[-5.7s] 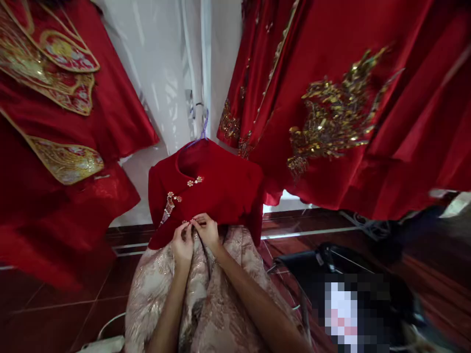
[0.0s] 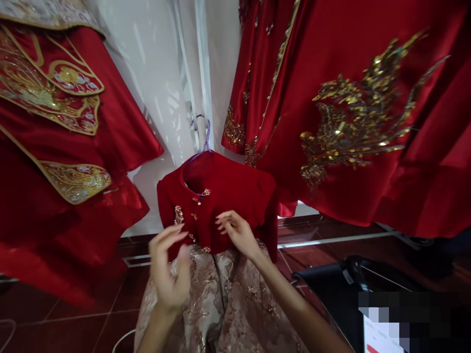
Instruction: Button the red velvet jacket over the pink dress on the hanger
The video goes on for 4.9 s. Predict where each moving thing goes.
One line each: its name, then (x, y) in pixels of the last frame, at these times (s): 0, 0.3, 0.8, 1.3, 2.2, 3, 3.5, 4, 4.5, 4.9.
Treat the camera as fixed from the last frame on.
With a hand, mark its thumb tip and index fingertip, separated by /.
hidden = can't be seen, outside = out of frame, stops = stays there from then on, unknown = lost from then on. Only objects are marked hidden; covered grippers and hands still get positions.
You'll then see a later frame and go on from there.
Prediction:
red velvet jacket: (219, 203) (217, 200) (221, 197) (219, 190) (218, 202) (225, 229) (229, 248) stops
pink brocade dress: (217, 304) (217, 304) (217, 304) (217, 304) (217, 304) (229, 302) (225, 297) (223, 286) (227, 301) (230, 306)
right hand: (224, 221)/(221, 219) (212, 245)/(211, 239) (229, 225)/(228, 229) (190, 199)/(201, 184) (269, 184)/(268, 176) (272, 174)/(268, 173) (264, 173)/(259, 171) (272, 167)/(269, 166) (271, 205)/(268, 203) (289, 199)/(284, 197)

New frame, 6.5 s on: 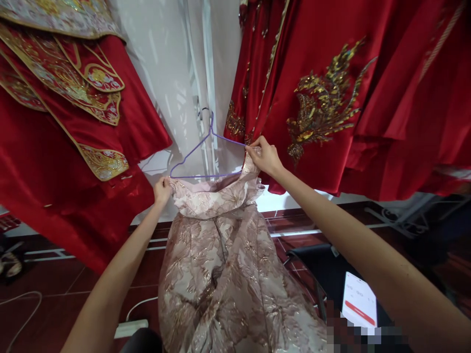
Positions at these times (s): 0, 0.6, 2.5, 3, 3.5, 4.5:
red velvet jacket: (224, 191) (224, 191) (224, 191) hidden hidden (165, 175)
pink brocade dress: (224, 265) (224, 266) (223, 243) (220, 248) (221, 252) (221, 255)

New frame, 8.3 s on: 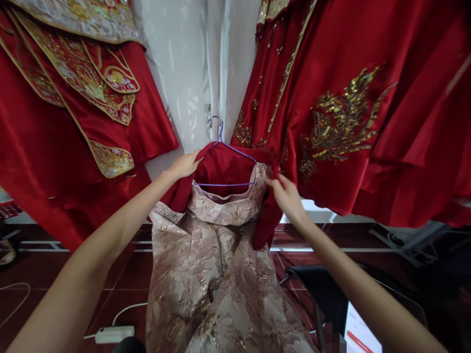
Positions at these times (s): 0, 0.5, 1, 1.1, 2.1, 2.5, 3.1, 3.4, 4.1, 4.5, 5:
red velvet jacket: (224, 171) (228, 175) (224, 170) (224, 171) (229, 179) (228, 176) (229, 175) (229, 176) (227, 182) (227, 184) (226, 190)
left hand: (204, 160)/(204, 156) (196, 165)/(196, 156) (196, 165)/(195, 158) (195, 165)/(194, 159) (215, 192)/(211, 190) (214, 192)/(207, 187) (219, 193)/(219, 191) (220, 193)/(220, 191) (196, 217)/(195, 209) (178, 207)/(178, 206) (218, 240)/(216, 241)
right hand: (267, 180)/(265, 187) (220, 204)/(227, 203) (243, 183)/(248, 177) (244, 180)/(249, 175) (229, 186)/(222, 186) (221, 188)/(219, 184) (223, 190)/(220, 181) (224, 189)/(222, 180) (250, 203)/(247, 195) (249, 199)/(249, 197) (253, 199)/(256, 193)

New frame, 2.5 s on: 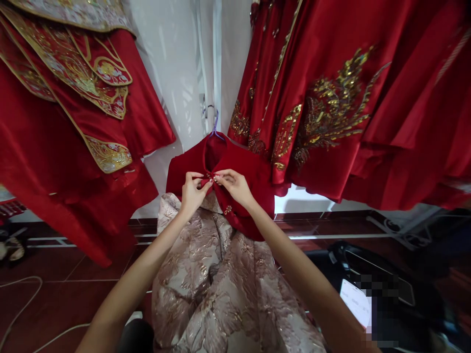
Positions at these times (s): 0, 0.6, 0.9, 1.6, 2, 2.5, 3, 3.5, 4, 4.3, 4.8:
red velvet jacket: (224, 167) (225, 166) (225, 166) (225, 173) (225, 175) (223, 180) stops
left hand: (211, 183)/(204, 178) (216, 183)/(215, 181) (217, 183)/(217, 181) (195, 208)/(194, 200) (177, 199)/(177, 199) (218, 229)/(216, 230) (215, 222)/(216, 223) (208, 194)/(202, 189) (197, 191)/(193, 187) (195, 189)/(195, 188) (198, 188)/(198, 186)
right hand: (218, 179)/(216, 175) (219, 180)/(216, 171) (221, 179)/(218, 171) (247, 193)/(244, 185) (246, 188)/(246, 187) (248, 187)/(252, 182) (244, 195)/(238, 192) (245, 197)/(234, 190) (230, 199)/(225, 192) (203, 192)/(201, 188) (201, 187)/(198, 183)

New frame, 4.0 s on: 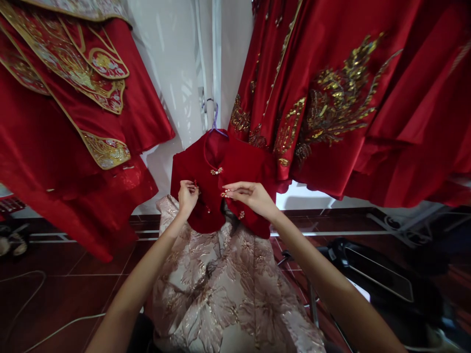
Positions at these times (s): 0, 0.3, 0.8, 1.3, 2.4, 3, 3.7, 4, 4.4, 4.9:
left hand: (197, 187)/(192, 184) (195, 185)/(194, 184) (197, 185)/(197, 182) (197, 186)/(196, 183) (210, 212)/(209, 207) (210, 211)/(210, 207) (208, 215)/(206, 209) (212, 214)/(211, 208) (213, 210)/(211, 208) (213, 208)/(211, 208)
right hand: (229, 196)/(224, 189) (203, 188)/(201, 184) (200, 183)/(197, 180) (200, 183)/(198, 180) (217, 210)/(218, 208) (214, 207)/(213, 205) (226, 205)/(223, 200) (222, 211)/(219, 205) (217, 210)/(215, 206) (217, 209)/(216, 207)

